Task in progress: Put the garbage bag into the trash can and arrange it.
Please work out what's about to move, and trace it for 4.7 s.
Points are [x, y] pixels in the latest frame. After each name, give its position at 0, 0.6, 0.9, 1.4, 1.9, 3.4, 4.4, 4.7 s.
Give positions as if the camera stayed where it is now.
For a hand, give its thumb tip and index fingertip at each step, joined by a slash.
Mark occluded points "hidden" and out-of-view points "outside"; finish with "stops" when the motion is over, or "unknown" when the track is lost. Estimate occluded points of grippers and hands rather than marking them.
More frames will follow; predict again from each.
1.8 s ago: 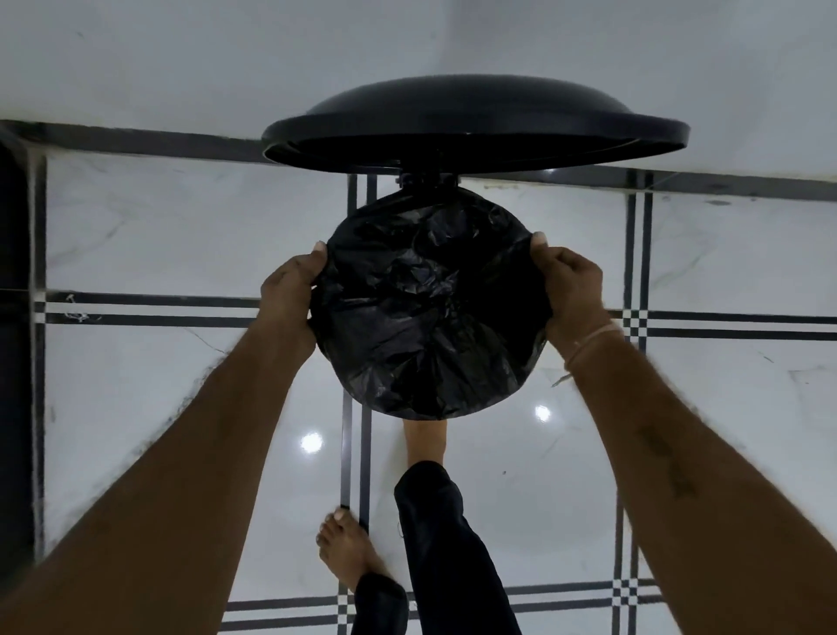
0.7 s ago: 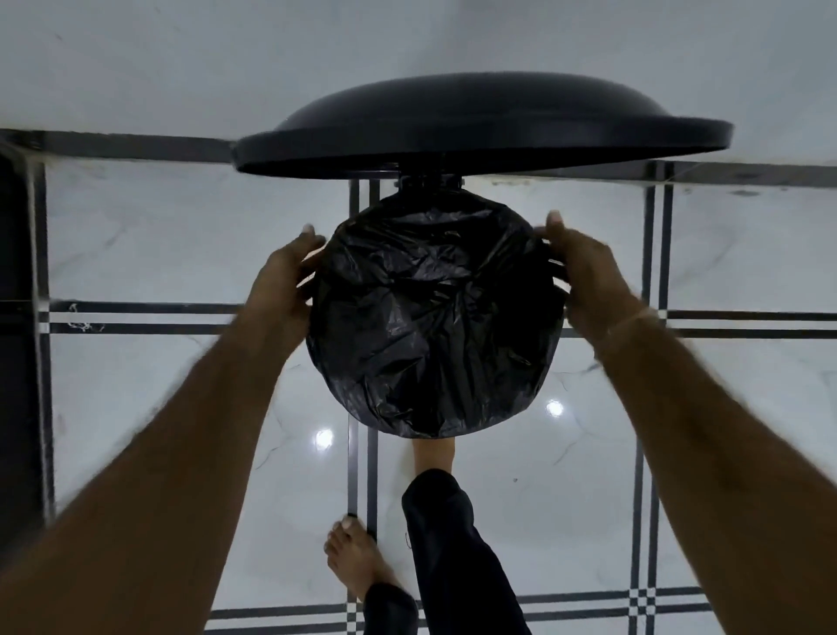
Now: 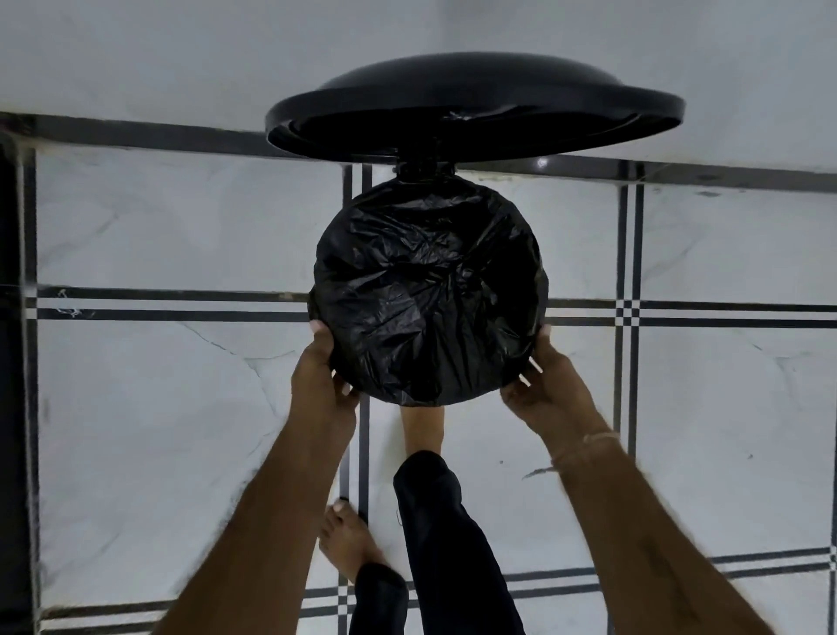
left hand: [323, 318]/[349, 322] [326, 329]/[349, 322] [323, 337]/[347, 324] [324, 331]/[349, 320] [325, 331]/[352, 318] [317, 335]/[347, 328] [373, 375]/[380, 373] [321, 342]/[355, 339]
right hand: [534, 324]/[510, 335] [423, 284]/[437, 269] [377, 283]/[396, 282] [368, 318]/[388, 310] [420, 285]/[443, 272] [426, 353]/[431, 338] [494, 363]/[491, 357] [539, 343]/[516, 342]

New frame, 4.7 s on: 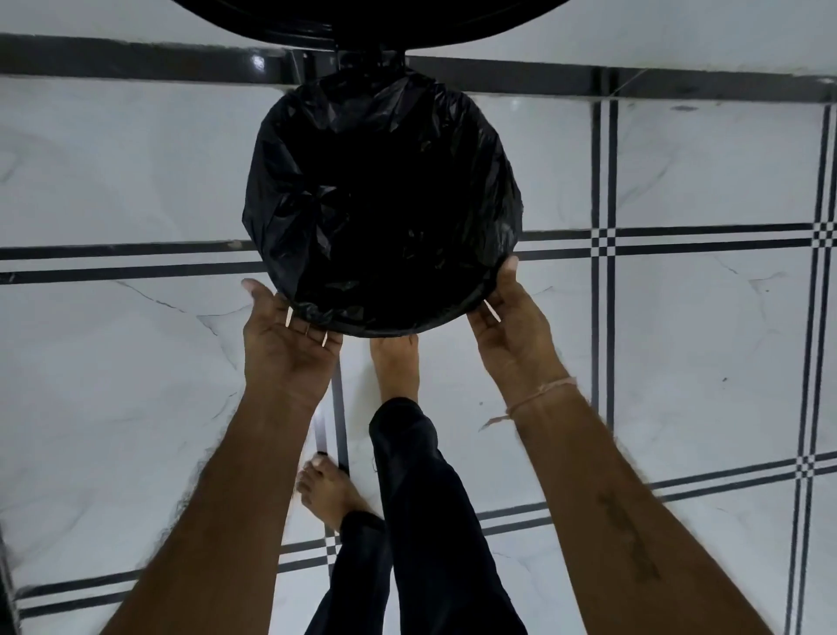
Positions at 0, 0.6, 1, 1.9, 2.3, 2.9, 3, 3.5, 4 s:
left hand: [261, 274]/[304, 272] [293, 269]/[310, 262] [259, 226]/[282, 228] [256, 185]/[267, 187] [292, 102]/[304, 118] [281, 76]/[308, 122] [296, 91]/[313, 118] [316, 90]/[312, 107] [267, 98]/[302, 134]
right hand: [507, 261]/[482, 263] [517, 229]/[497, 236] [510, 228]/[496, 236] [490, 139]/[472, 169] [424, 72]/[427, 104] [438, 75]/[429, 104] [427, 88]/[416, 107] [417, 91]/[418, 107] [437, 71]/[423, 111]

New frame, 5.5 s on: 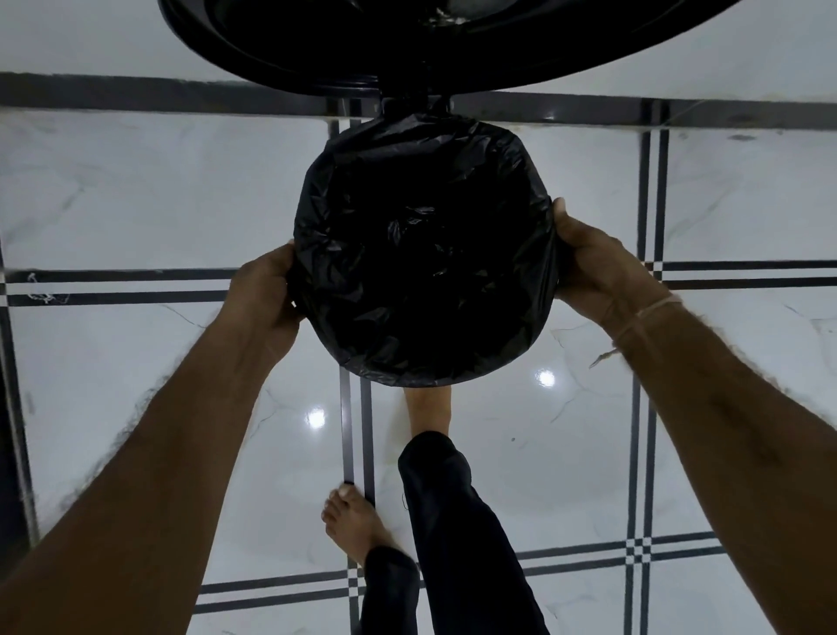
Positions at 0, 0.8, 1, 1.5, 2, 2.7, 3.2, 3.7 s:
black garbage bag: [425, 250] [427, 253] [421, 252] [425, 253] [432, 276] hidden hidden hidden
black pedal trash can with hinged lid: [425, 227] [425, 227] [425, 227] [425, 227] [425, 227] [419, 261] [415, 271] [406, 307]
left hand: [305, 241]/[325, 249] [300, 258]/[309, 257] [289, 283]/[322, 284] [330, 350]/[371, 348] outside/[183, 46] [352, 319]/[293, 269] [367, 346]/[296, 304] [360, 396]/[291, 348]
right hand: [550, 194]/[520, 220] [559, 270]/[528, 276] [565, 280]/[525, 282] [539, 321]/[507, 321] outside [499, 308]/[543, 262] [483, 343]/[538, 304] [473, 385]/[526, 336]

